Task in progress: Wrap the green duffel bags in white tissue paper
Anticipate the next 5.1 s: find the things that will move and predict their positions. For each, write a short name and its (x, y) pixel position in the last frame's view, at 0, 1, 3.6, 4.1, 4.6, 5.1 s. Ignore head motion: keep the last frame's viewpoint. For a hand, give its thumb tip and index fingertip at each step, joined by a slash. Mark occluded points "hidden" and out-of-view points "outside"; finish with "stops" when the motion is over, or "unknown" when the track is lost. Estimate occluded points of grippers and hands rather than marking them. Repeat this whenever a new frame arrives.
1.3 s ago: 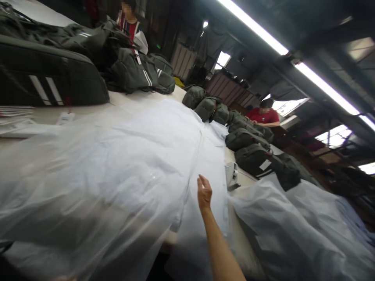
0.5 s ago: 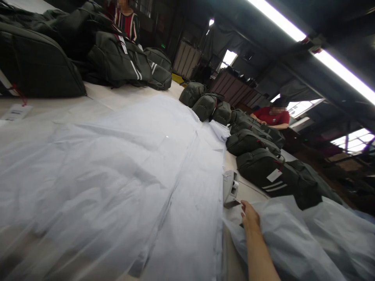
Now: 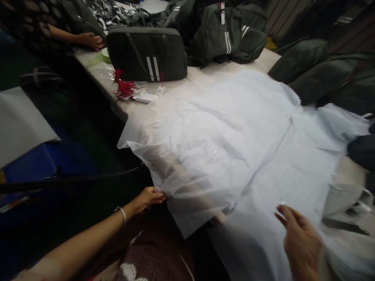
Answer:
green duffel bag with white stripes and tag: (363, 152) (363, 152) hidden hidden (273, 105) (206, 102)
white tissue paper sheet: (205, 140) (187, 143) (236, 130) (200, 113) (186, 95) (186, 95)
left hand: (164, 193)/(163, 194) (155, 201)/(159, 200) (204, 105)/(195, 99) (218, 137)/(219, 126) (168, 124)/(173, 116) (166, 111)/(168, 106)
right hand: (259, 205)/(260, 204) (160, 203)/(168, 208) unknown

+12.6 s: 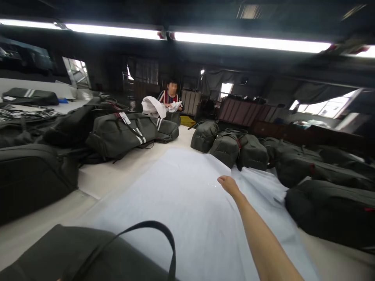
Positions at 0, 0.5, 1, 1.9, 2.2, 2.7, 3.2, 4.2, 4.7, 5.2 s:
white tissue paper sheet: (173, 207) (172, 205) (126, 223) hidden hidden hidden hidden hidden hidden hidden
right hand: (220, 180)/(218, 183) (211, 185)/(211, 183) (202, 202)/(205, 204) unknown

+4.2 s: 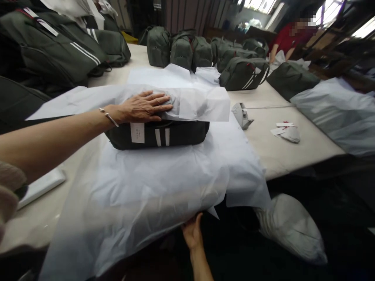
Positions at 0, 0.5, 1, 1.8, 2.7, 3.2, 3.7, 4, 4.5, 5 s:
white tissue paper sheet: (152, 164) (153, 172) (154, 168) (154, 132) (136, 120) (131, 112) (131, 107) (116, 109) (124, 104) (135, 100)
left hand: (160, 117)/(170, 107) (161, 117)/(168, 105) (159, 120)/(170, 109) (76, 151)/(78, 141) (64, 148)/(73, 135) (26, 69)/(42, 89) (85, 55)/(70, 38) (155, 87)/(153, 87) (158, 75)/(159, 80) (181, 83)/(183, 66)
right hand: (202, 214)/(191, 210) (205, 237)/(202, 232) (230, 190)/(223, 188) (182, 76)/(185, 79) (187, 81)/(190, 85) (189, 85)/(193, 87) (188, 84)/(191, 87) (191, 67)/(190, 78) (205, 100)/(209, 104) (214, 98)/(224, 98)

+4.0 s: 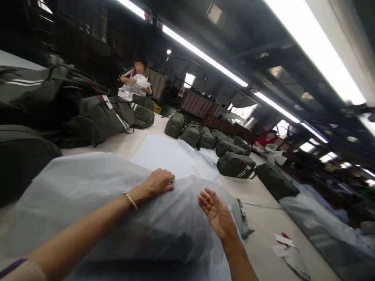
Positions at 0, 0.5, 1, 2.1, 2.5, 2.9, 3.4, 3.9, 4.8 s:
white tissue paper sheet: (129, 207) (139, 203) (152, 202) (149, 201) (144, 201) (138, 203) (147, 214) (149, 210) (166, 212)
left hand: (175, 186)/(172, 185) (181, 177)/(178, 177) (198, 190)/(202, 173) (195, 178)/(197, 174) (197, 172)/(200, 166) (187, 180)/(191, 174) (204, 203)/(206, 199) (200, 217)/(199, 201) unknown
right hand: (213, 191)/(208, 191) (218, 219)/(218, 213) (228, 222)/(234, 214) (226, 184)/(227, 181) (197, 198)/(195, 186) (195, 186)/(193, 180) (200, 199)/(196, 206) (219, 197)/(219, 201) (250, 219)/(248, 223)

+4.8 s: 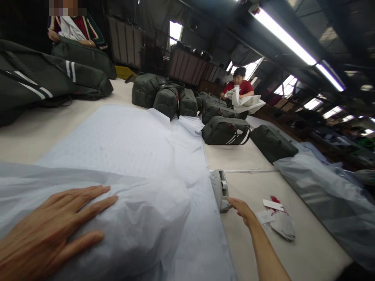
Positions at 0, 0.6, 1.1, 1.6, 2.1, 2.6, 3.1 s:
green duffel bag with white stripes and tag: (82, 238) (82, 238) (82, 238) (82, 238) (82, 238) (102, 214) (95, 206)
white tissue paper sheet: (7, 249) (19, 255) outside outside outside outside outside
right hand: (229, 197)/(229, 200) (235, 214)/(236, 213) (164, 206)/(172, 206) (88, 233)/(104, 216) (97, 230)/(118, 202) (102, 202)/(111, 185) (87, 196)/(107, 182)

